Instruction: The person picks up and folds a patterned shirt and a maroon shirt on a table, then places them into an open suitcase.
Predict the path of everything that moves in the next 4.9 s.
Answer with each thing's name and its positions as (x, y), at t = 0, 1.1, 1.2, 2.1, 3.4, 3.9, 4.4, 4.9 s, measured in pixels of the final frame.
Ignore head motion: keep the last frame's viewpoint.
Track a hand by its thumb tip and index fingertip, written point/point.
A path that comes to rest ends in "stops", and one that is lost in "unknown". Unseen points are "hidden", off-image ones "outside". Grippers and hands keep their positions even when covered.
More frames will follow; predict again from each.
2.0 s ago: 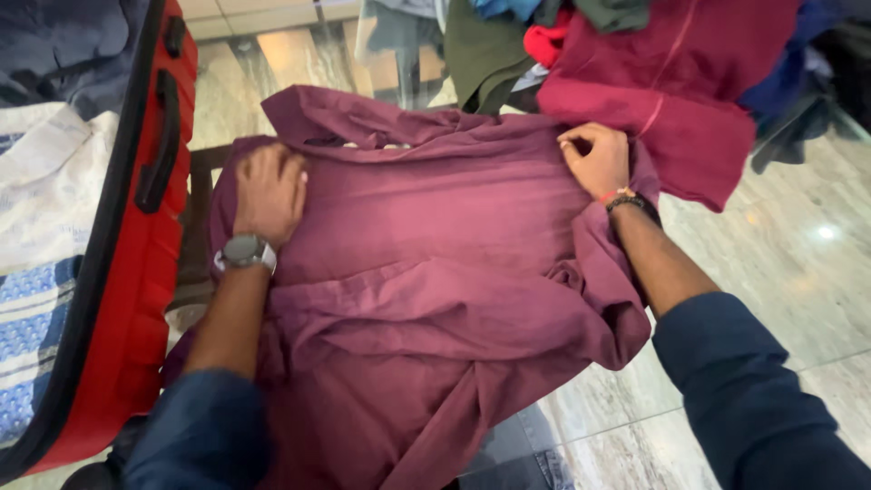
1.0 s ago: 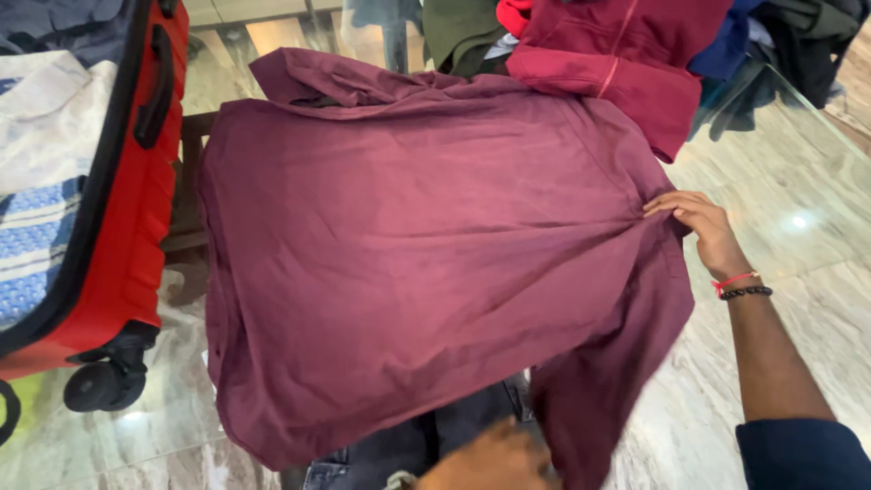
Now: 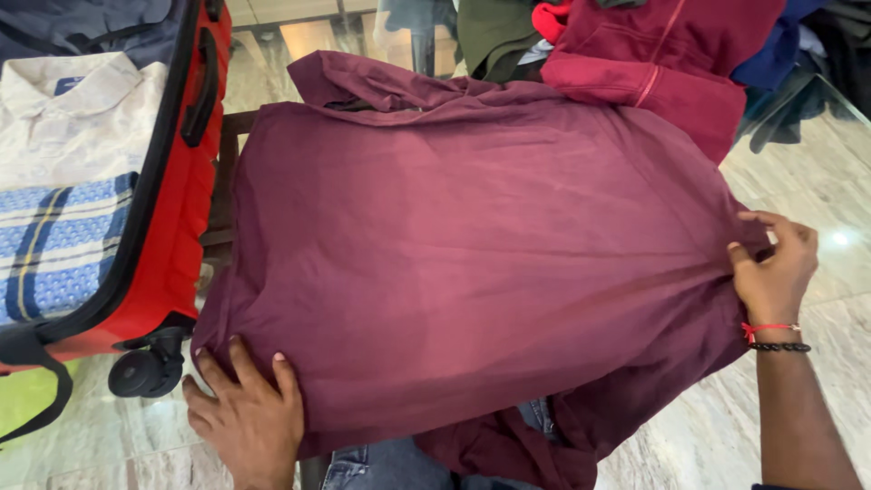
maroon button-up shirt: (470, 265) (459, 251) (463, 248) (456, 255) (466, 271) stops
left hand: (280, 358)/(231, 341) (290, 156)/(263, 140) (278, 168)/(247, 145) (273, 152)/(270, 147) (258, 175)/(264, 177) (376, 200)/(376, 161) (376, 101)/(349, 99) (296, 109)/(290, 78)
right hand: (730, 249)/(740, 225) (594, 106)/(600, 98) (597, 108)/(607, 97) (566, 124)/(574, 110) (601, 172)/(585, 169) (543, 168)/(518, 124) (538, 161)/(524, 162) (542, 182)/(505, 152)

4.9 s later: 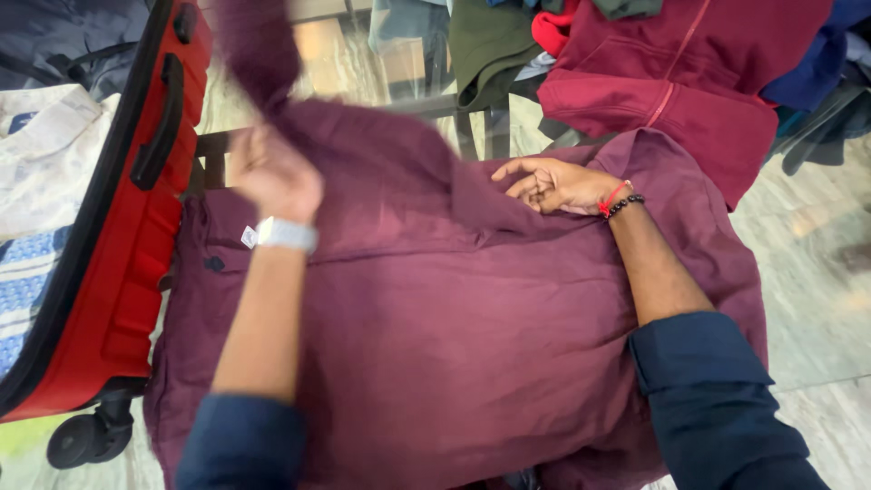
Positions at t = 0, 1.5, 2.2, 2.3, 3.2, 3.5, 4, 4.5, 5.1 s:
maroon button-up shirt: (456, 313) (460, 342) (463, 335) (464, 331) (465, 330) (461, 331) (459, 339) (462, 334) (462, 329)
left hand: (264, 139)/(258, 104) outside/(326, 472) (196, 247)/(169, 219) (215, 238)/(193, 214) (275, 257)/(256, 243) (248, 259)/(223, 245) (212, 243)/(198, 245) (209, 255)/(217, 234) (243, 322)/(247, 298)
right hand: (538, 216)/(498, 181) (628, 249)/(616, 241) (625, 198)/(626, 203) (619, 195)/(624, 202) (612, 196)/(622, 197) (614, 194)/(623, 190) (627, 187)/(635, 188) (621, 187)/(631, 183) (622, 185)/(630, 181)

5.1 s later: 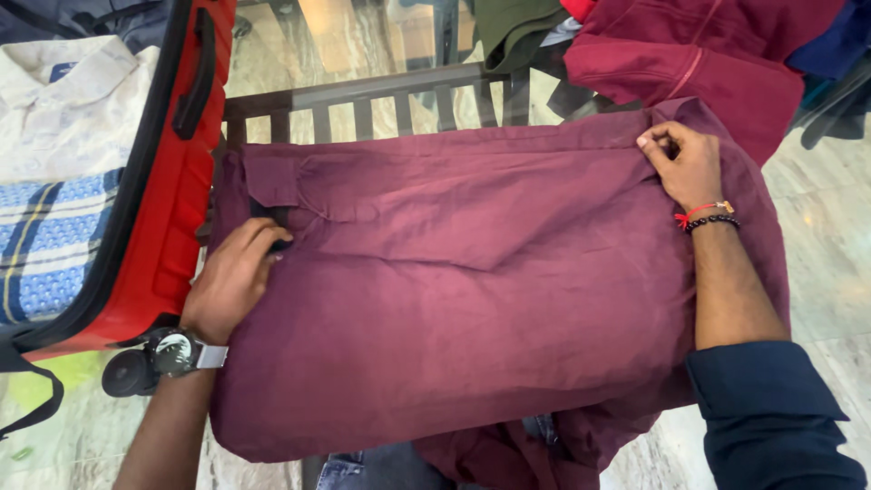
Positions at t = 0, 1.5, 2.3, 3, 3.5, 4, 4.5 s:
maroon button-up shirt: (483, 272) (478, 272) (461, 231) (479, 229) (466, 193) (451, 192) (449, 199)
left hand: (280, 257)/(284, 233) (303, 223)/(299, 184) (296, 182)/(291, 151) (261, 379)/(266, 367) (239, 244)/(225, 249) (322, 314)/(327, 294) (515, 463)/(525, 423)
right hand: (640, 140)/(648, 137) (570, 180)/(585, 144) (576, 121)/(577, 112) (763, 290)/(729, 270) (739, 165)/(726, 167) (681, 168)/(686, 166) (678, 172)/(683, 167)

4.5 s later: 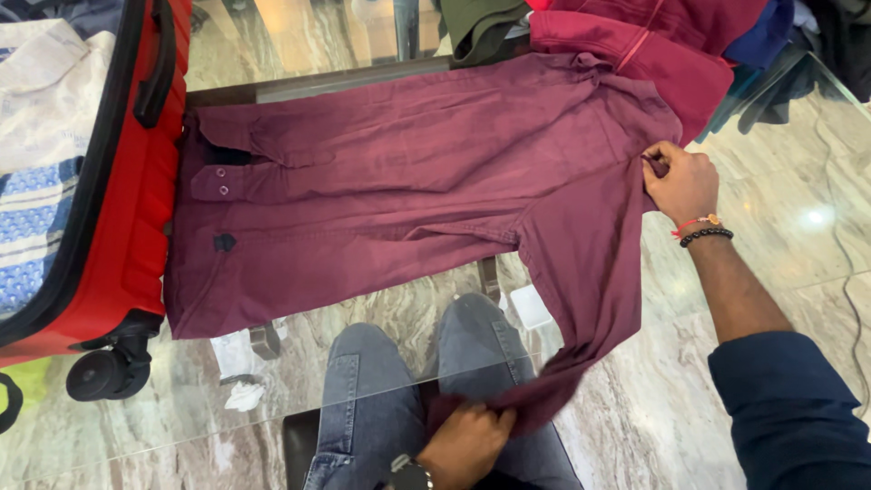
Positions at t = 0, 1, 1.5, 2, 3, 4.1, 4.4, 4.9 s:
maroon button-up shirt: (429, 195) (433, 190) (432, 191) (442, 192) (439, 181) stops
left hand: (508, 451)/(516, 410) (256, 125)/(271, 72) unknown
right hand: (644, 162)/(648, 157) (634, 162)/(647, 157) (492, 213)/(480, 206) (478, 184)/(469, 137) (589, 189)/(582, 176) (502, 129)/(510, 129) (497, 139)/(517, 146) (506, 139)/(517, 144)

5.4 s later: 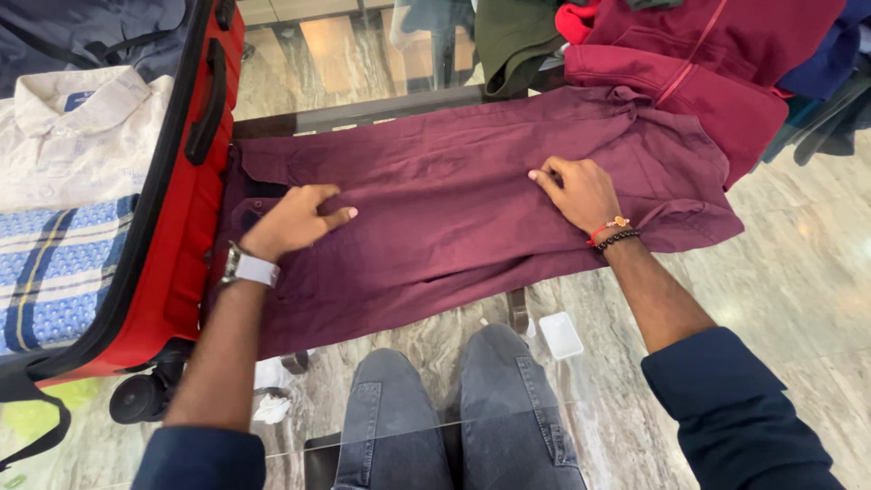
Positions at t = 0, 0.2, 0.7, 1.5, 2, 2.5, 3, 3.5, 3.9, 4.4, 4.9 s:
maroon button-up shirt: (463, 211) (464, 209) (461, 208) (475, 205) (543, 186) (568, 190) (544, 204) (510, 230) (509, 228) stops
left hand: (354, 218)/(341, 194) (339, 214)/(317, 184) (308, 248)/(289, 198) (277, 196)/(272, 174) (544, 99)/(534, 64) (526, 176)/(549, 153) (444, 207)/(444, 170) (396, 228)/(389, 179) (397, 230)/(392, 183) (397, 219)/(389, 183) (423, 228)/(423, 195)
right hand: (531, 173)/(547, 178) (530, 168)/(548, 171) (494, 214)/(476, 184) (494, 217)/(479, 187) (606, 122)/(561, 110) (694, 116)/(662, 118) (688, 129)/(655, 125) (400, 222)/(412, 181) (480, 160)/(519, 128) (571, 142)/(570, 111) (530, 231)/(552, 188)

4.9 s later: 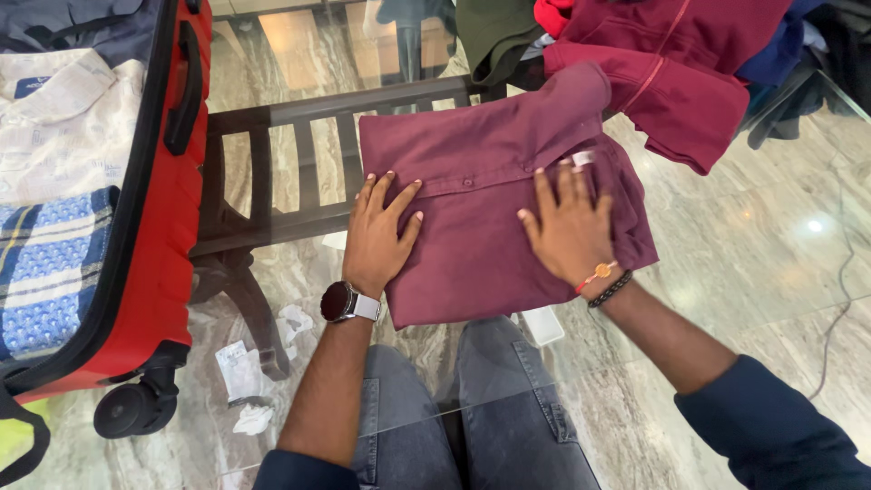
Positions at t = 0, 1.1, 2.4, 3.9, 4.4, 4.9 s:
maroon button-up shirt: (497, 211) (494, 206) (506, 206) (487, 210) (475, 220) (525, 220)
left hand: (418, 216)/(416, 183) (404, 210)/(395, 179) (410, 212)/(402, 179) (380, 196)/(333, 177) (356, 178)/(369, 181) (494, 197)/(505, 164)
right hand: (523, 215)/(542, 172) (571, 161)/(561, 138) (532, 144)/(554, 112) (539, 167)/(547, 132) (531, 168)/(535, 136) (528, 170)/(532, 146)

